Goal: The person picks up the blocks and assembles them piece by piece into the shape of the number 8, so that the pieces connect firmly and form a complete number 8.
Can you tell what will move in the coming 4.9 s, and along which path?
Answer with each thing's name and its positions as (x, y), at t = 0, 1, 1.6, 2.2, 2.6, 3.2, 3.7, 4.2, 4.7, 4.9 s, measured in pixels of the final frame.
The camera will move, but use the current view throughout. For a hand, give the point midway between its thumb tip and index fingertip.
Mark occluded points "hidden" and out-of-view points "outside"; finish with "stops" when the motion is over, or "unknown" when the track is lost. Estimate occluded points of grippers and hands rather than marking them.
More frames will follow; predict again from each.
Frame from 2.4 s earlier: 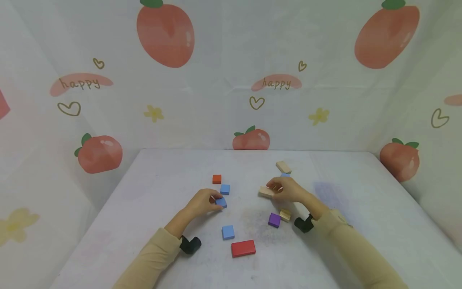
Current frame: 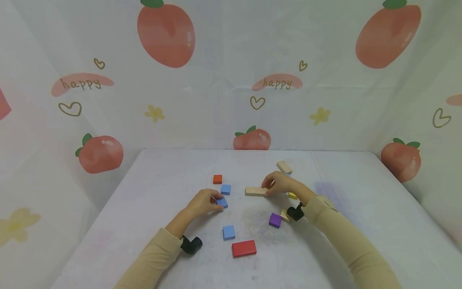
blue square block: (222, 202) (222, 201) (230, 193) (234, 185) (237, 183) (240, 183) stops
left hand: (221, 206) (223, 204) (229, 194) (233, 186) (237, 184) stops

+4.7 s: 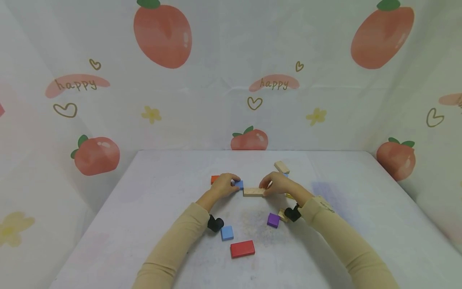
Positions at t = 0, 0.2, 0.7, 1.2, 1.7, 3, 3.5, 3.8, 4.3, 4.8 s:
blue square block: (224, 191) (224, 191) (224, 191) (224, 191) (224, 191) (223, 192) (224, 193) (227, 195) (231, 196) (236, 198)
left hand: (238, 186) (238, 186) (237, 184) (228, 182) (221, 189) (218, 194) (219, 195) (222, 196) (227, 198) (231, 200)

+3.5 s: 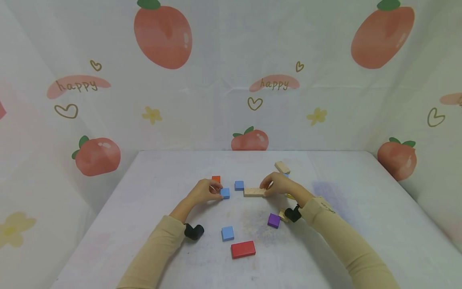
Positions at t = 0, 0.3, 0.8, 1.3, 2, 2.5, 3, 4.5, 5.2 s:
blue square block: (224, 193) (227, 195) (232, 197) (236, 198) stops
left hand: (220, 195) (222, 196) (227, 198) (232, 200) stops
right hand: (261, 193) (261, 193) (261, 193) (261, 193) (261, 193) (261, 193) (261, 193) (274, 187) (293, 193)

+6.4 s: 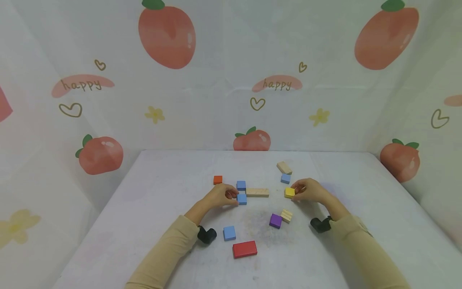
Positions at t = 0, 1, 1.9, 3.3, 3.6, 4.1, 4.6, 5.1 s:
yellow square block: (289, 193) (279, 188) (274, 187) stops
right hand: (291, 196) (280, 191) (275, 188) (272, 188) (272, 188) (273, 187) (279, 188) (285, 203)

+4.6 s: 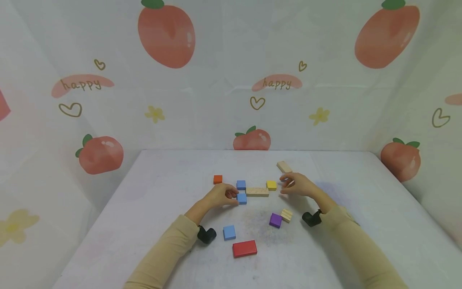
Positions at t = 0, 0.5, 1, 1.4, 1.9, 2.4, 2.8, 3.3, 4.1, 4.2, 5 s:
small striped wooden block: (287, 215) (287, 215) (286, 214) (287, 215) (287, 213) (285, 209) (282, 205) (278, 202) (276, 200) stops
right hand: (279, 187) (285, 203) (286, 214) (286, 217) (287, 217) (286, 212) (281, 208) (278, 204) (275, 202) stops

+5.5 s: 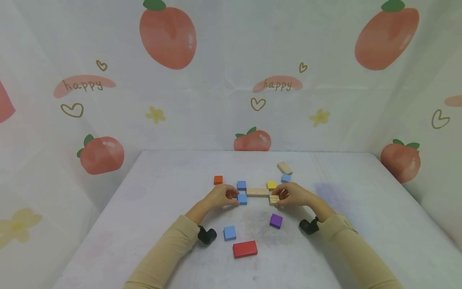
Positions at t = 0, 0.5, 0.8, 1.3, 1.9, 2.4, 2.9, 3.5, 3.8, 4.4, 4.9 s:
purple square block: (276, 221) (276, 221) (276, 221) (276, 221) (276, 221) (276, 221) (276, 221) (276, 221) (276, 220) (276, 213) (275, 211)
right hand: (273, 202) (273, 202) (273, 202) (274, 201) (278, 204) (279, 213) (278, 223) (277, 225) (277, 223) (276, 217) (276, 215)

